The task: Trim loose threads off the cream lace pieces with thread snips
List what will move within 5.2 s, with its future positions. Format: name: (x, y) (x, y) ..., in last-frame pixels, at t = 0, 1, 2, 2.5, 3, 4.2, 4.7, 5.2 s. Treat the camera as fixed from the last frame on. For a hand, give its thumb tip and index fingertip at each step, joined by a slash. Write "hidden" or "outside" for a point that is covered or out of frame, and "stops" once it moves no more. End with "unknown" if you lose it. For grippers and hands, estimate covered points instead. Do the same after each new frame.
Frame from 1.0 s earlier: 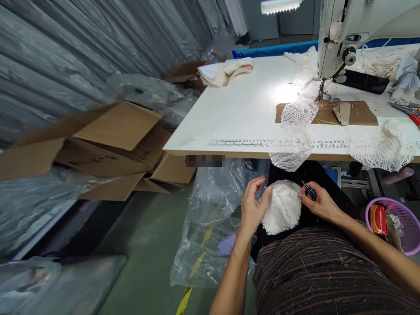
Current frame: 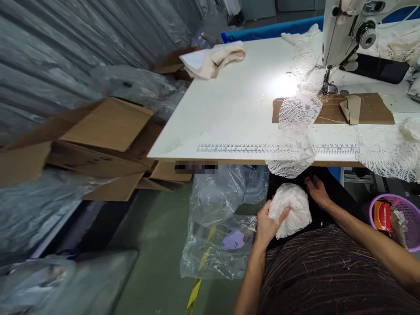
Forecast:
stack of cream lace pieces: (291, 210) hidden (217, 119) stops
blue-handled thread snips: (312, 181) hidden (305, 189) (301, 192) (303, 189) (304, 189) (303, 187) (308, 188)
right hand: (303, 176)/(304, 181) (303, 178)/(302, 182) (296, 189)/(297, 192) (293, 191)/(293, 196) (294, 184)/(291, 187) (296, 186)/(297, 193) (293, 185)/(294, 190) (297, 183)/(300, 188)

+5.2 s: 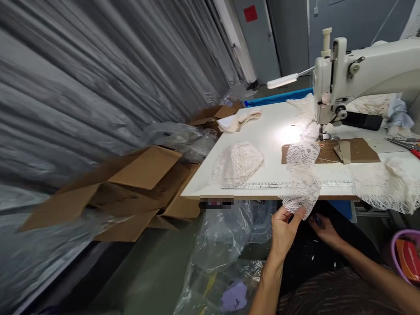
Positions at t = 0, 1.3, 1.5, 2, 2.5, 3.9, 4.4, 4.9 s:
blue-handled thread snips: (318, 221) (334, 219) (336, 217) (318, 237) (322, 236) (319, 210) (321, 263) (335, 229)
cream lace piece: (301, 196) (309, 204) (312, 212) (296, 248) (299, 248) (290, 239) (296, 229) (299, 243)
chain of cream lace pieces: (303, 156) (302, 178) (311, 182) stops
left hand: (303, 208)/(301, 204) (298, 205)/(298, 201) (310, 212)/(307, 213) (312, 240)/(297, 250) (307, 235)/(292, 233) (293, 209)/(293, 220) unknown
right hand: (307, 216)/(310, 222) (321, 220)/(320, 220) (321, 220)/(321, 219) (305, 255)/(306, 233) (307, 241)/(310, 242) (300, 209)/(299, 210) (310, 276)/(314, 264) (317, 233)/(314, 227)

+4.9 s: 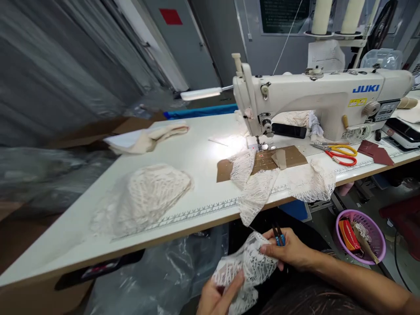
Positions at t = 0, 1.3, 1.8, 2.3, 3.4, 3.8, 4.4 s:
blue-handled thread snips: (279, 237) hidden (273, 242) hidden (278, 223) (267, 235) (256, 251)
cream lace piece: (246, 270) (261, 250) (260, 262) (246, 273) (242, 280) (255, 278) (250, 275)
left hand: (244, 261)/(239, 257) (222, 242)/(251, 263) (254, 248)/(257, 248) (251, 249)/(253, 251) (247, 263)/(240, 248) (256, 270)/(255, 250) (248, 263)/(243, 246)
right hand: (256, 251)/(260, 243) (269, 226)/(273, 223) (256, 248)/(257, 251) (249, 230)/(256, 242) (264, 234)/(270, 232) (249, 242)/(254, 240) (247, 265)/(252, 269)

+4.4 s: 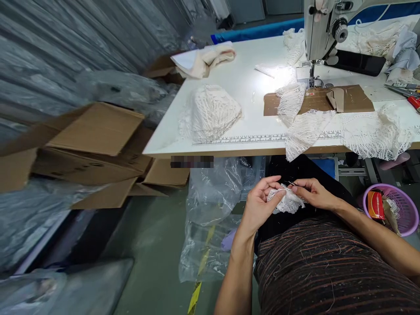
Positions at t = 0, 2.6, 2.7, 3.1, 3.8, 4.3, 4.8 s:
blue-handled thread snips: (293, 185) (318, 169) (316, 171) (299, 192) (288, 185) (304, 173) (317, 163)
cream lace piece: (287, 199) hidden (287, 198) (281, 200) (276, 201) (271, 198) (270, 210)
chain of cream lace pieces: (302, 131) hidden (280, 130) stops
right hand: (287, 191)/(287, 197) (310, 166)/(306, 167) (305, 171)/(300, 172) (283, 200)/(288, 206) (289, 182)/(299, 197) (282, 183)/(294, 196) (305, 159)/(304, 164)

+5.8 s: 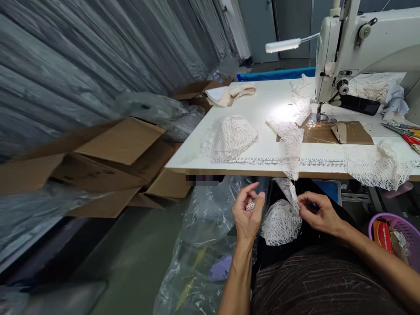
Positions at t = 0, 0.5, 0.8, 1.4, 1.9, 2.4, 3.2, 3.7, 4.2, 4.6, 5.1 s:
blue-handled thread snips: (311, 207) (319, 221) (301, 199) (294, 201) outside outside outside stops
cream lace piece: (288, 192) (296, 220) (292, 218) (293, 220) (334, 236) (322, 218) (321, 193) (306, 198) (295, 206) hidden hidden
cream lace piece: (379, 166) (379, 166) (379, 166) (379, 166) (379, 166) (379, 166) (401, 143) (383, 167) (347, 216) (305, 223) (310, 231)
left hand: (263, 190)/(259, 183) (301, 211)/(295, 212) (298, 206)/(296, 204) (299, 206)/(297, 210) (333, 216)/(334, 220) (316, 200)/(316, 203) (315, 180)/(312, 177) (307, 181)/(307, 182) (308, 190)/(305, 194) (314, 214)/(309, 206) (313, 226)/(309, 214)
right hand: (298, 204)/(294, 209) (309, 223)/(303, 222) (303, 195)/(306, 211) (294, 199)/(301, 211) outside/(410, 154) (418, 140)/(406, 129) (416, 112)/outside unknown

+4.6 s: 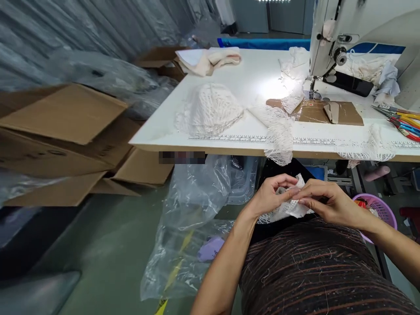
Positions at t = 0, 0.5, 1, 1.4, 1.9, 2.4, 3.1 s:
cream lace piece: (294, 201) (299, 208) (303, 202) (300, 202) (299, 200) (298, 200) (293, 198)
left hand: (302, 193)/(298, 185) (301, 203)/(298, 193) (301, 201)/(296, 200) (296, 195)/(288, 197) (291, 194)/(284, 187) (292, 195)/(286, 196) (286, 192)/(276, 169)
right hand: (299, 201)/(292, 205) (299, 204)/(305, 204) (301, 201)/(304, 201) (299, 197)/(303, 201) (296, 192)/(303, 193) (299, 195)/(302, 199) (297, 194)/(295, 184)

